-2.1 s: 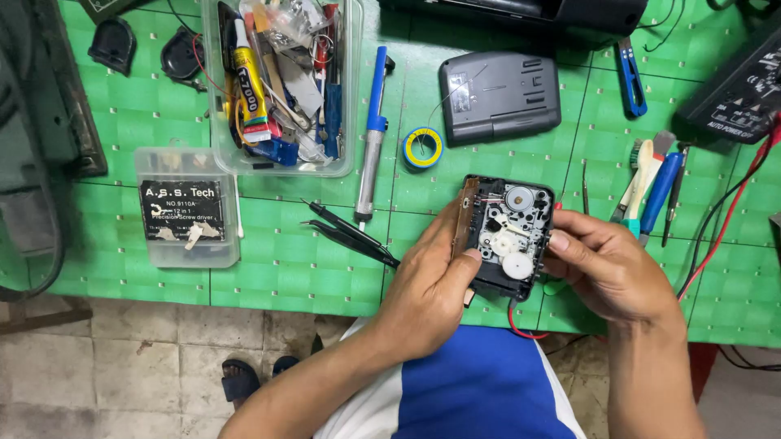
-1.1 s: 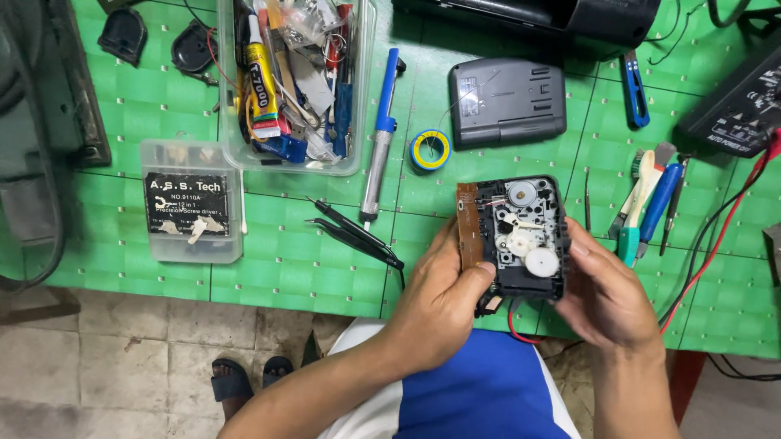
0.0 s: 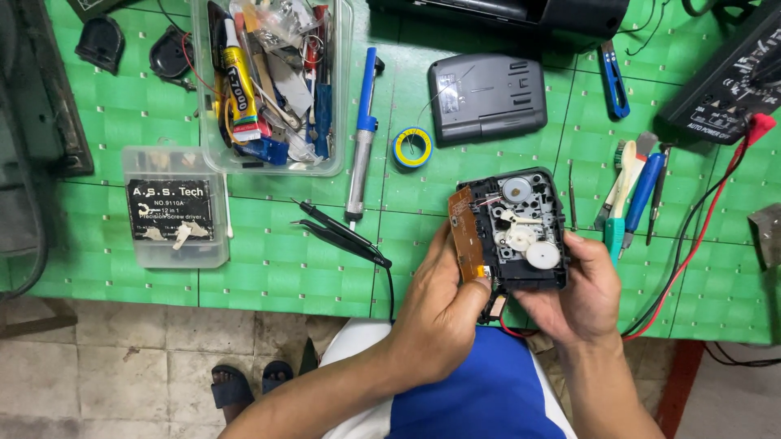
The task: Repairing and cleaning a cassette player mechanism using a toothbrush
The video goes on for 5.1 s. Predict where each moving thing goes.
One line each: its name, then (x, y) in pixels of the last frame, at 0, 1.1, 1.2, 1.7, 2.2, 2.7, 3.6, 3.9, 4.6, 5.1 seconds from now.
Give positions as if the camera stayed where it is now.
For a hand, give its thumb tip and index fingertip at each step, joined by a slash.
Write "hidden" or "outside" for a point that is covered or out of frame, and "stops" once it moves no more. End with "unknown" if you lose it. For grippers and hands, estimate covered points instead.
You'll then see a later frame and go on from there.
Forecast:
left hand: (479, 276)/(490, 207) (474, 265)/(496, 225) (473, 267)/(495, 227) (482, 275)/(496, 208) (485, 276)/(501, 212) (486, 277)/(502, 214) (462, 233)/(467, 230) (475, 235)/(475, 239) (446, 240)/(460, 243) (453, 237)/(466, 217)
right hand: (567, 232)/(517, 210) (572, 250)/(522, 229) (571, 251)/(527, 232) (572, 232)/(525, 215) (578, 232)/(529, 214) (577, 230)/(524, 213) (548, 253)/(545, 187) (547, 253)/(544, 186) (538, 285)/(544, 195) (540, 286)/(551, 197)

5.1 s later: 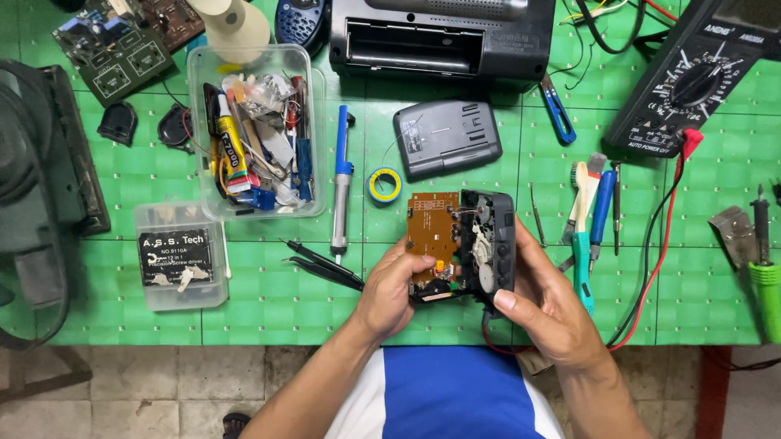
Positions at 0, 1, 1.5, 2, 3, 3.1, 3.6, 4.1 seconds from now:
black cassette player mechanism with gears and circuit board: (466, 246) (468, 251) (472, 254) (472, 253) (485, 251) (485, 250) (477, 248) (473, 250)
left hand: (429, 260)/(440, 241) (422, 268)/(430, 254) (429, 264)/(439, 245) (437, 269)/(457, 238) (454, 280)/(451, 218) (455, 277)/(451, 219) (442, 262)/(438, 218) (439, 257)/(432, 209)
right hand: (499, 296)/(506, 216) (513, 312)/(514, 220) (525, 303)/(503, 229) (526, 298)/(495, 220) (539, 246)/(494, 228) (539, 246)/(494, 229) (541, 257)/(494, 235) (536, 282)/(503, 233)

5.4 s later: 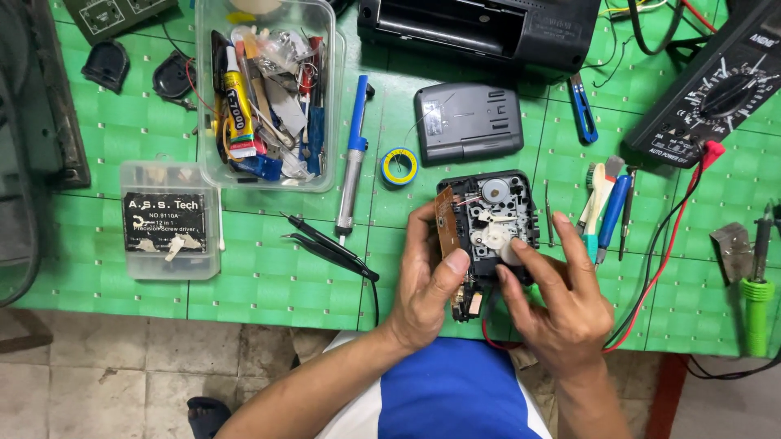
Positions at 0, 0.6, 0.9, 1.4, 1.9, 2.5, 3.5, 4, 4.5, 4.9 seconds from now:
left hand: (458, 257)/(453, 201) (454, 251)/(448, 201) (455, 253)/(451, 200) (442, 246)/(449, 201) (437, 240)/(447, 199) (447, 240)/(445, 196) stops
right hand: (503, 263)/(517, 244) (512, 275)/(523, 251) (503, 274)/(501, 254) (525, 276)/(555, 234) (517, 277)/(537, 243) (502, 276)/(520, 250) (508, 275)/(510, 247) (505, 285)/(501, 253) stops

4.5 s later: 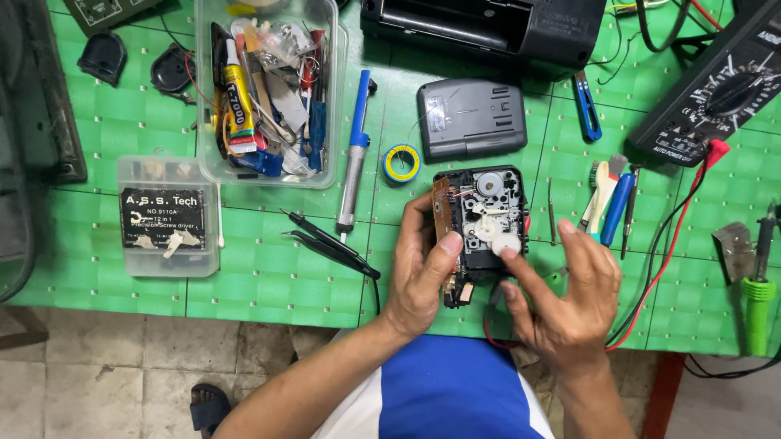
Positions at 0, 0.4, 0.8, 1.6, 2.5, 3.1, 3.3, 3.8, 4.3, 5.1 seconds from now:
left hand: (452, 239)/(448, 193) (455, 241)/(451, 194) (460, 245)/(452, 195) (466, 248)/(456, 196) (450, 231)/(449, 192) stops
right hand: (508, 283)/(507, 251) (508, 281)/(510, 250) (496, 240)/(512, 191) (488, 238)/(506, 185) (511, 279)/(506, 251) (497, 275)/(503, 237) (508, 281)/(504, 250) (505, 274)/(513, 234) (498, 285)/(498, 249) (507, 287)/(506, 248)

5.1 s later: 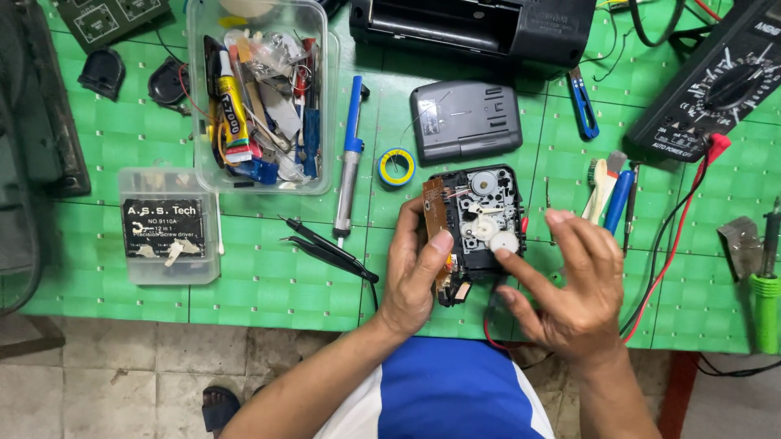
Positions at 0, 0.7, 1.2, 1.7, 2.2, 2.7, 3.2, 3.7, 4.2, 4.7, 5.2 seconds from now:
right hand: (502, 290)/(501, 251) (512, 282)/(509, 243) (499, 288)/(497, 252) (488, 286)/(490, 244) (504, 287)/(507, 251) (491, 284)/(496, 239) (505, 287)/(508, 251) (506, 276)/(509, 244) (487, 282)/(493, 245) (497, 280)/(503, 249) (503, 272)/(510, 240)

